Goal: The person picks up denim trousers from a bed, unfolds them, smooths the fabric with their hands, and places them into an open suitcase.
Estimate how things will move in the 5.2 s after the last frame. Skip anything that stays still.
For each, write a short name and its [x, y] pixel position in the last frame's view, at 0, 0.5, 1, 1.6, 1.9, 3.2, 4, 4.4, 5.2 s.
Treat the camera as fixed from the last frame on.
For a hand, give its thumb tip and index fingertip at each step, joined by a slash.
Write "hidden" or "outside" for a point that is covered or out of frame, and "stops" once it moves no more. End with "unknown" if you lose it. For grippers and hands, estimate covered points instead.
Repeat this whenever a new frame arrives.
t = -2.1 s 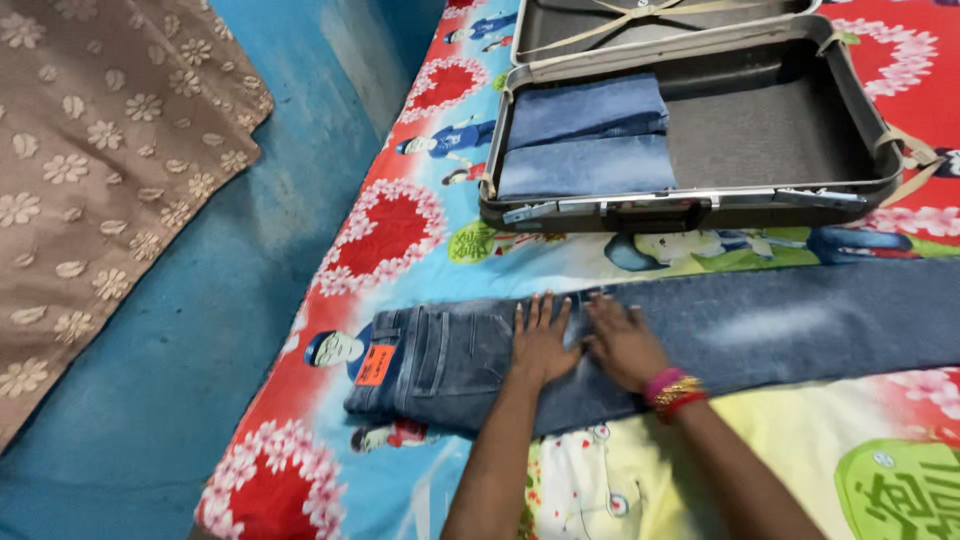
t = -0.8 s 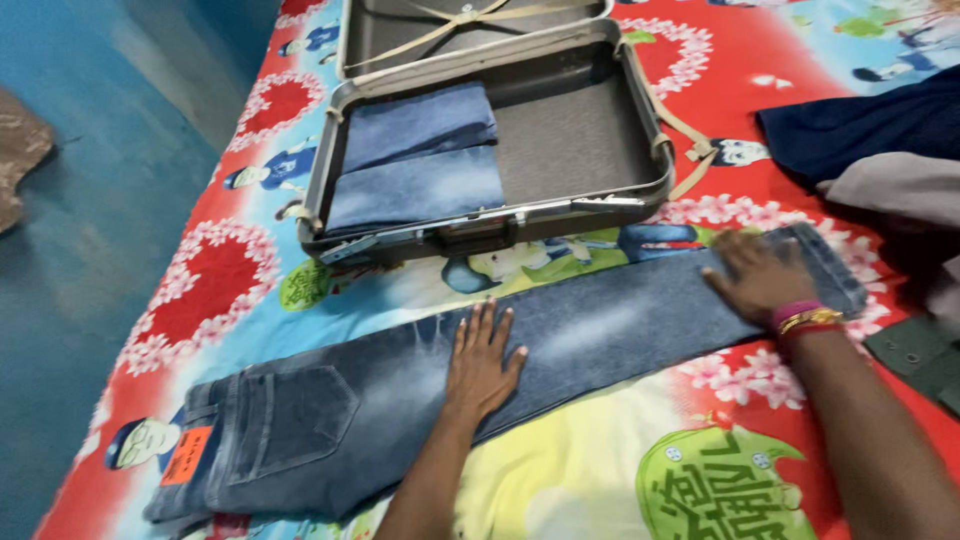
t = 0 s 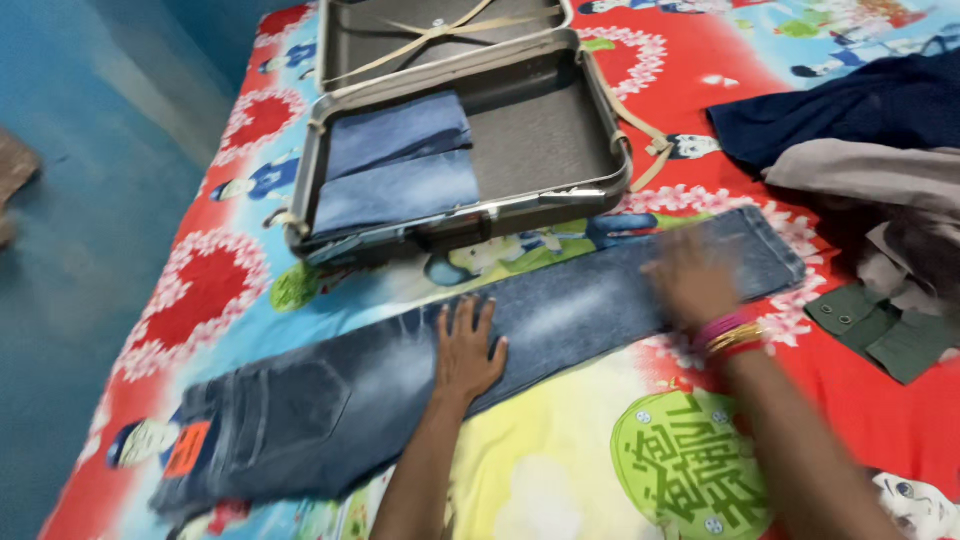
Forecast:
dark blue faded jeans with orange label: [492, 339] [492, 339] [492, 339] [492, 339] [492, 339] [492, 339] [492, 339] [492, 339] [512, 334]
left hand: [507, 342]/[488, 297] [431, 418]/[417, 377] [318, 452]/[294, 421] [281, 401]/[263, 375] [288, 396]/[271, 365] [519, 330]/[508, 296] [525, 328]/[507, 294] [524, 336]/[518, 318] [607, 278]/[598, 262]
right hand: [649, 269]/[665, 230] [540, 353]/[535, 318] [366, 436]/[364, 403] [343, 407]/[330, 368] [310, 387]/[310, 348] [524, 326]/[516, 286] [810, 241]/[834, 207] [787, 268]/[813, 271] [761, 225]/[775, 216]

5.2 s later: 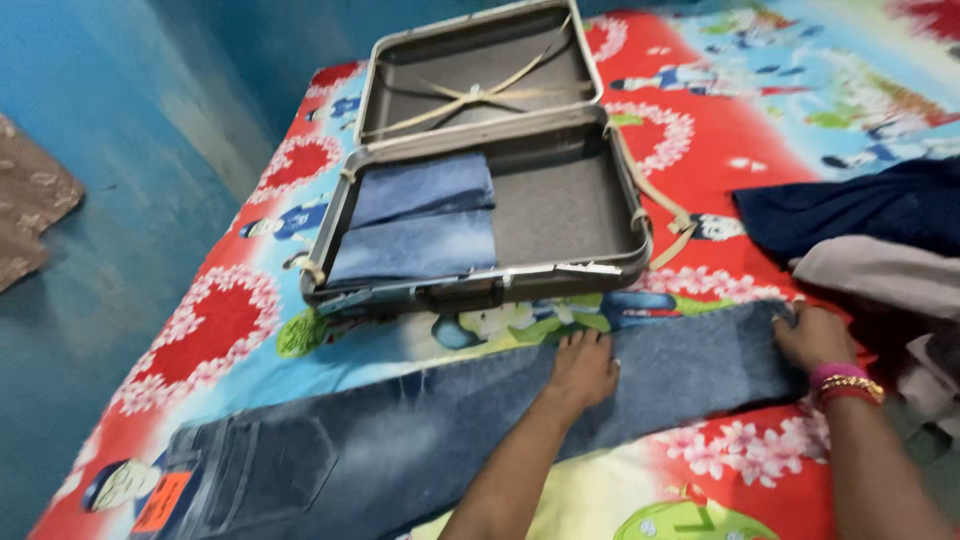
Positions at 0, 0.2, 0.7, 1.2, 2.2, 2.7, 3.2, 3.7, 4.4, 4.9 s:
dark blue faded jeans with orange label: [513, 411] [507, 411] [511, 410] [492, 437] [508, 443] [483, 443] [478, 456] [483, 454] [524, 462] [520, 466]
left hand: [616, 362]/[606, 343] [615, 357]/[601, 333] [593, 338]/[588, 322] [633, 512]/[640, 491] [365, 475]/[351, 455] [311, 479]/[309, 463] [218, 437]/[253, 439] [209, 476]/[216, 457] [227, 535]/[233, 503] [334, 529]/[317, 494]
right hand: [779, 317]/[793, 308] [771, 316]/[785, 314] [782, 303]/[781, 282] [836, 391]/[824, 372] [387, 444]/[378, 423] [338, 408]/[345, 388] [277, 489]/[256, 458] outside outside [446, 513]/[440, 469]

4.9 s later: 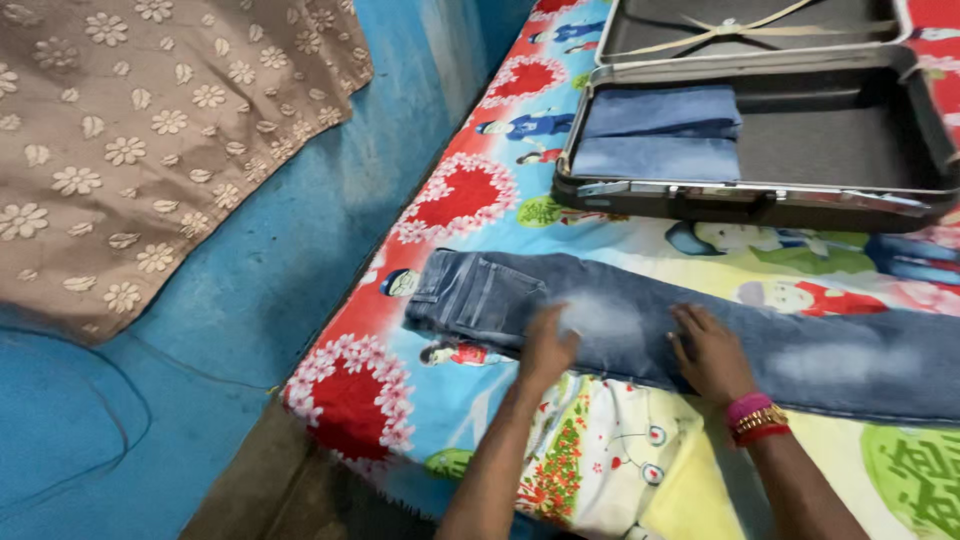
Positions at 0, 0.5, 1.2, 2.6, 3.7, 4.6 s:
dark blue faded jeans with orange label: [720, 345] [729, 343] [708, 338] [718, 335] [713, 326] [736, 327]
left hand: [574, 333]/[565, 306] [664, 345]/[660, 330] [736, 320]/[732, 305] [870, 320]/[863, 301] [946, 330]/[923, 292] [834, 337]/[835, 327]
right hand: [674, 342]/[672, 312] [806, 341]/[811, 306] [865, 318]/[876, 307] outside outside outside

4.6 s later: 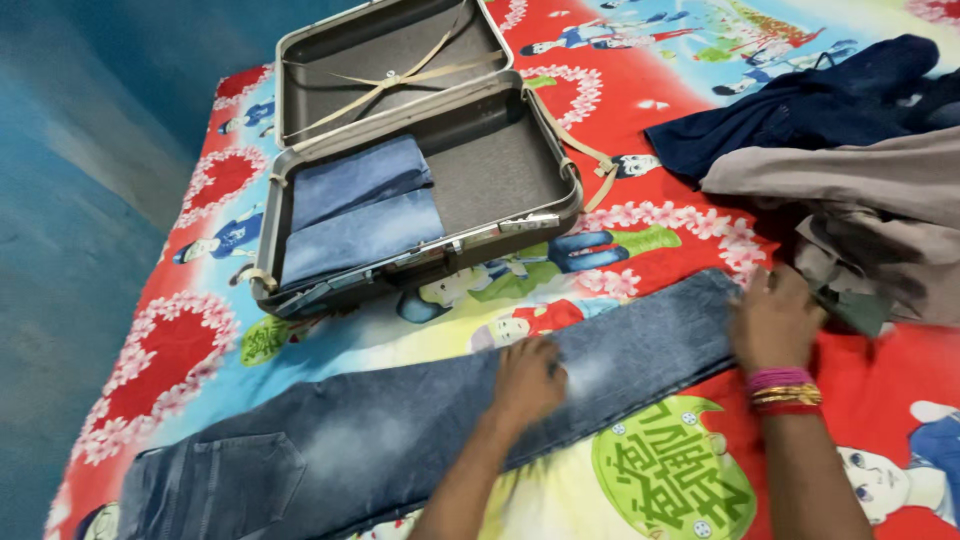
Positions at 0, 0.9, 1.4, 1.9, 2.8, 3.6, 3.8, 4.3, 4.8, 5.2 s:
left hand: [558, 370]/[559, 355] [592, 369]/[569, 325] [601, 366]/[581, 326] [547, 373]/[528, 335] [410, 421]/[390, 386] [450, 402]/[423, 372] [550, 416]/[519, 377] [458, 441]/[443, 394] [403, 433]/[380, 396] [387, 430]/[368, 400]
right hand: [725, 300]/[755, 279] [689, 311]/[704, 263] [691, 310]/[698, 268] [550, 379]/[550, 334] [477, 392]/[481, 349] [535, 381]/[545, 336] [543, 380]/[547, 335] [534, 380]/[546, 333] [463, 394]/[463, 347] [398, 436]/[396, 391]

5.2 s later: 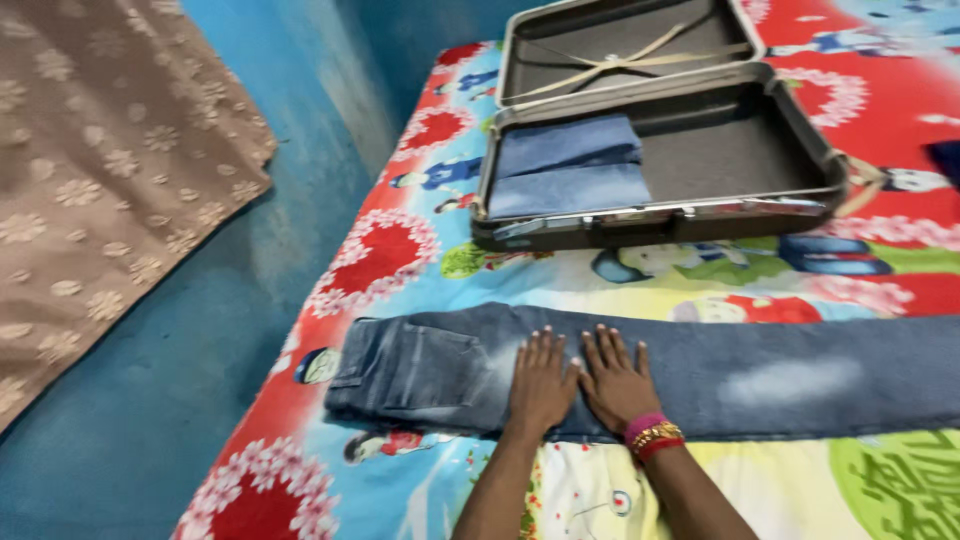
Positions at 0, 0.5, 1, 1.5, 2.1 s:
left hand: [574, 362]/[559, 332] [523, 348]/[519, 320] [509, 349]/[496, 316] [480, 350]/[468, 321] [451, 364]/[430, 329]
right hand: [581, 371]/[587, 332] [587, 375]/[592, 339] [541, 376]/[546, 340] [533, 374]/[535, 339] [496, 381]/[493, 344]

